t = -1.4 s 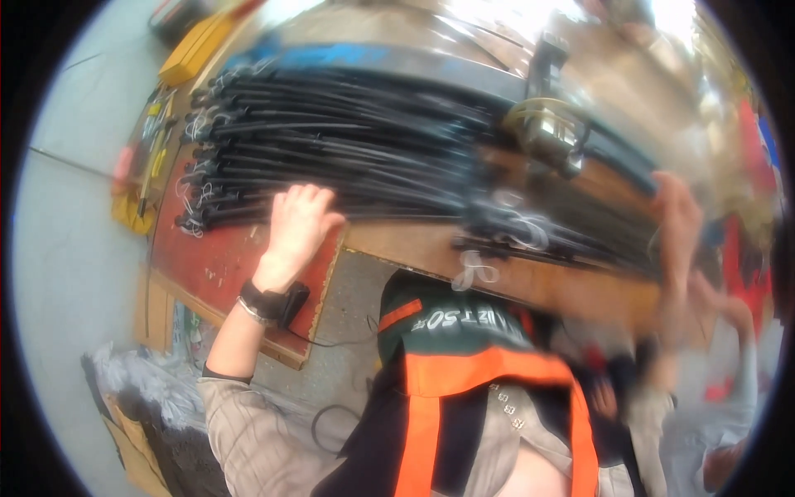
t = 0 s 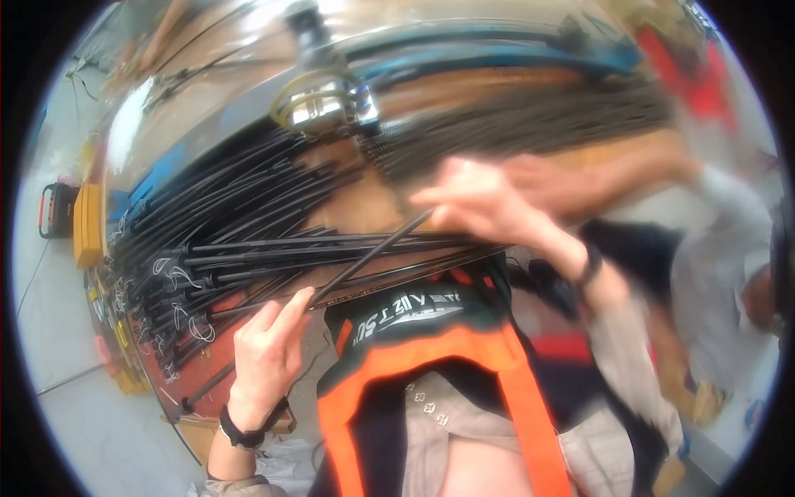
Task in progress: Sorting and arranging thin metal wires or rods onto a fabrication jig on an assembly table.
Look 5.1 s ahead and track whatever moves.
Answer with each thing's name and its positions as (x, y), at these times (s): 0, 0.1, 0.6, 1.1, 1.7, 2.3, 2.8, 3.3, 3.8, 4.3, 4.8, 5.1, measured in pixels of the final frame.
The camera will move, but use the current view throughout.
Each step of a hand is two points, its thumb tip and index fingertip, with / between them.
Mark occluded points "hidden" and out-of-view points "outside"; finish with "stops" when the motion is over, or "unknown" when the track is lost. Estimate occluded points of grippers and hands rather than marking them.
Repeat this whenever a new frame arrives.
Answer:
black rod with end fitting: (304, 304) (302, 295) (363, 169) (422, 50) (374, 59) (99, 122) (105, 215) (134, 187) (183, 127) (182, 131) (202, 101) (209, 98)
thin metal rod: hidden hidden hidden hidden (490, 77) (450, 49) (318, 32) (472, 35) (478, 43) (482, 44) (450, 30) (450, 30)
left hand: (302, 316)/(312, 282) (299, 308)/(310, 275) (328, 200)/(350, 178) (385, 93)/(412, 69) (303, 113)/(341, 77) (98, 147)/(99, 130) (116, 233)/(111, 217) (167, 175)/(163, 163) (284, 76)/(275, 83) (286, 75)/(282, 81) (281, 73)/(274, 82) (279, 75)/(270, 84)
right hand: (435, 216)/(423, 201) (439, 208)/(419, 195) (464, 175)/(446, 135) (515, 96)/(518, 68) (466, 94)/(466, 63) (423, 46)/(417, 43) (281, 65)/(289, 63) (489, 27)/(488, 30) (546, 36)/(550, 38) (548, 39)/(550, 38) (493, 80)/(487, 63) (459, 97)/(450, 77)

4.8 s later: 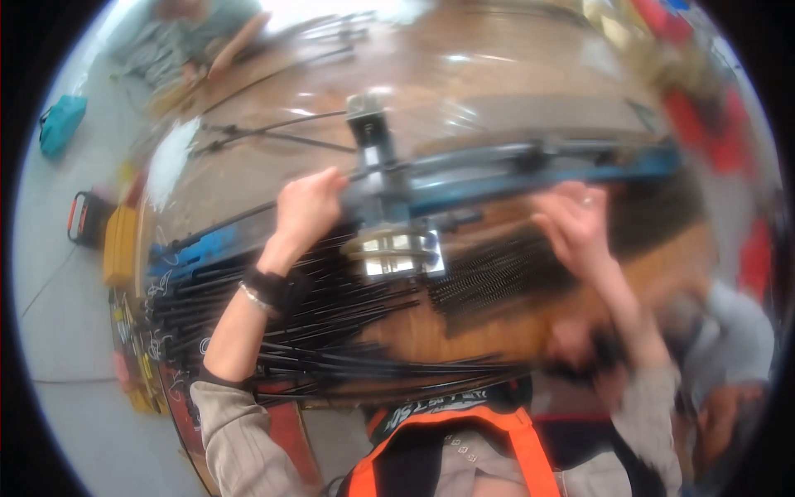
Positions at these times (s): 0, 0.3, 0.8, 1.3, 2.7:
black rod with end fitting: (267, 207) (275, 207) (271, 214) (241, 191) (271, 136)
black rod with end fitting: hidden hidden hidden (409, 380) (159, 236)
left hand: (343, 180)/(336, 187) (342, 183)/(332, 188) (337, 187)/(328, 195) (272, 168)/(274, 155) (154, 250)/(148, 227)
right hand: (543, 217)/(540, 201) (511, 232)/(506, 213) (478, 236)/(470, 220) (526, 374)/(530, 360) (382, 160)/(377, 157)

